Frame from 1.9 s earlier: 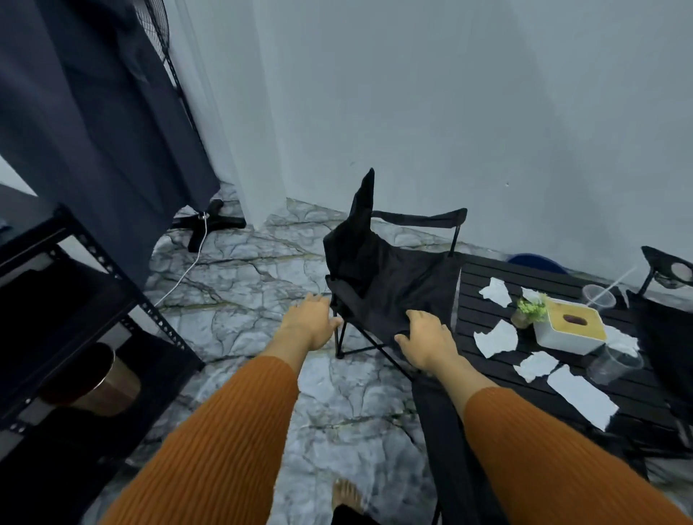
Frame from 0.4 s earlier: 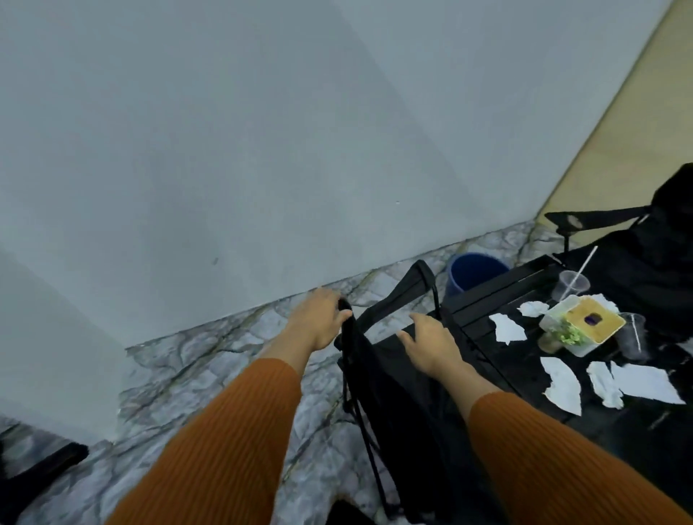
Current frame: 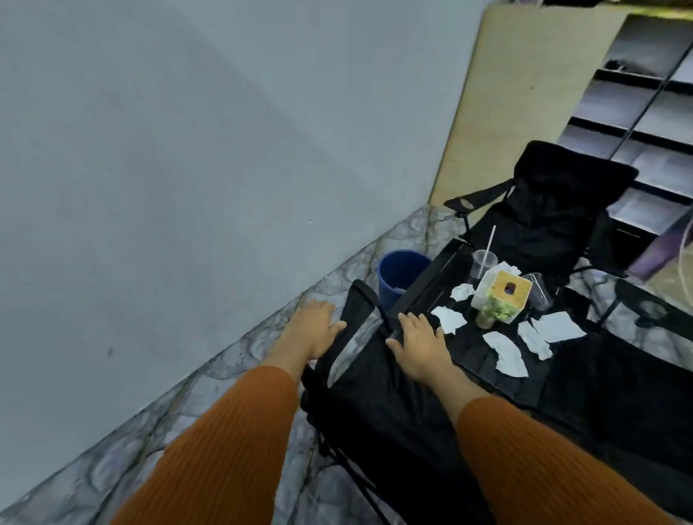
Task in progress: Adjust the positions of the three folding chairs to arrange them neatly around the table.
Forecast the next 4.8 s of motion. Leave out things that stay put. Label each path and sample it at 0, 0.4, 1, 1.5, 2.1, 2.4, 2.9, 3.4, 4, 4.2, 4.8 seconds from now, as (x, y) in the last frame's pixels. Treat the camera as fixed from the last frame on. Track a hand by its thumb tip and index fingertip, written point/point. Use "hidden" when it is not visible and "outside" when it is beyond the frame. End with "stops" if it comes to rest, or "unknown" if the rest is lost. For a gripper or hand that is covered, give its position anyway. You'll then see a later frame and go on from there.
black folding chair: (395, 417) (395, 417) (408, 416) (408, 422) (407, 425) (407, 420) (406, 419) (402, 428) stops
left hand: (345, 321)/(332, 311) (367, 345)/(370, 313) (297, 373)/(300, 374) (295, 375)/(299, 379) (277, 366)/(296, 369) (294, 386)/(303, 376) (297, 384)/(300, 381) (300, 357)/(318, 350) (392, 391)/(401, 370) (399, 395)/(409, 371) (379, 406)/(383, 385)
right hand: (390, 335)/(402, 310) (430, 402)/(464, 390) outside outside outside outside outside (502, 515)/(496, 523) (427, 420)/(450, 409) (420, 413)/(446, 401) (406, 443)/(432, 439)

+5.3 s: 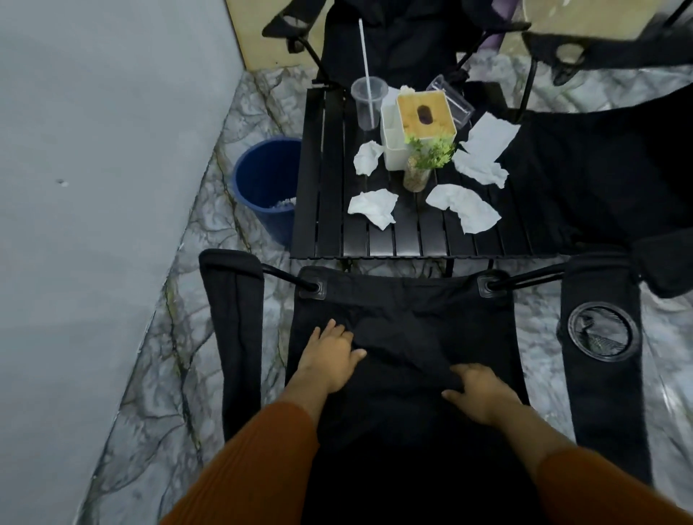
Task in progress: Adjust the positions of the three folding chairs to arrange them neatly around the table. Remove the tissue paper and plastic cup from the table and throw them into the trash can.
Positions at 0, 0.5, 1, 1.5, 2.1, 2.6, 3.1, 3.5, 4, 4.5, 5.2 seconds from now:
left hand: (363, 345)/(350, 327) (188, 323)/(193, 328) (218, 308)/(205, 332) (232, 351)/(224, 357) (204, 378)/(184, 346) outside/(12, 451) outside outside (69, 9)/outside (276, 40)/(293, 32) (362, 163)/(375, 161)
right hand: (443, 390)/(452, 364) (320, 372)/(330, 363) (255, 322)/(261, 332) (259, 361)/(266, 358) (294, 398)/(310, 355) outside/(270, 410) (86, 430)/(129, 311) (7, 214)/(83, 139) (175, 91)/(225, 63) (319, 108)/(351, 110) (368, 207)/(376, 203)

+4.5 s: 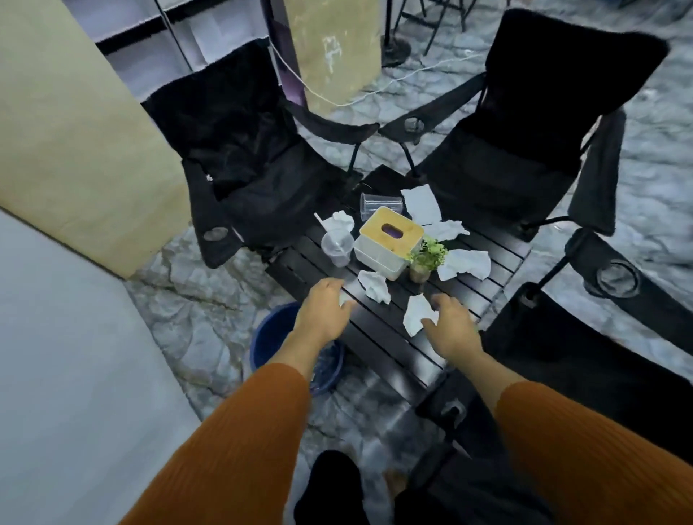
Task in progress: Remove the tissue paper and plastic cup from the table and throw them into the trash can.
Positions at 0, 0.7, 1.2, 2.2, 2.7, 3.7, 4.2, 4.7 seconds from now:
crumpled white tissue: (418, 314) (416, 314) (326, 324) hidden hidden hidden hidden hidden
small crumpled white tissue: (374, 286) (378, 286) (295, 315) hidden hidden hidden hidden hidden
large curved white tissue: (466, 263) (466, 263) (466, 263) (466, 263) (463, 263) (465, 246) (372, 279) (309, 348)
long crumpled white tissue: (445, 229) (445, 229) (445, 229) (445, 229) (452, 231) (453, 221) (338, 286) (288, 340)
left hand: (351, 299)/(340, 279) (381, 295)/(385, 286) (293, 321)/(294, 319) (376, 285)/(378, 279) (443, 227)/(447, 217) (451, 213)/(449, 214) (337, 285)/(336, 284) (283, 351)/(277, 336)
right hand: (424, 319)/(433, 298) (420, 322)/(418, 313) (339, 324)/(333, 323) (406, 294)/(404, 289) (469, 263)/(482, 254) (475, 243)/(473, 237) (379, 280)/(375, 274) (306, 348)/(312, 334)

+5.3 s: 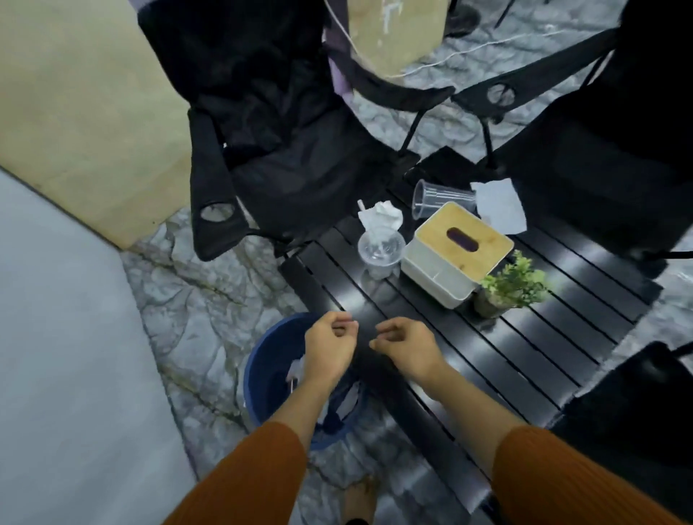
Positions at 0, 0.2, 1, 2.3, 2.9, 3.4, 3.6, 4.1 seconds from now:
flat white tissue: (499, 206) (499, 206) (499, 206) (524, 241) (299, 360) (303, 342) hidden hidden
clear plastic cup: (442, 199) (442, 199) (456, 199) (456, 248) (251, 389) hidden hidden hidden
left hand: (354, 323)/(354, 318) (435, 284)/(437, 280) (466, 189)/(461, 159) (491, 251)/(448, 235) (272, 387)/(238, 391) (270, 371)/(242, 360) (291, 306)/(273, 291) (366, 230)/(362, 208)
right hand: (369, 343)/(376, 332) (440, 308)/(444, 303) (516, 217)/(520, 203) (525, 266)/(520, 264) (309, 380)/(304, 380) (334, 344)/(340, 332) (365, 287)/(375, 264) (358, 255)/(393, 211)

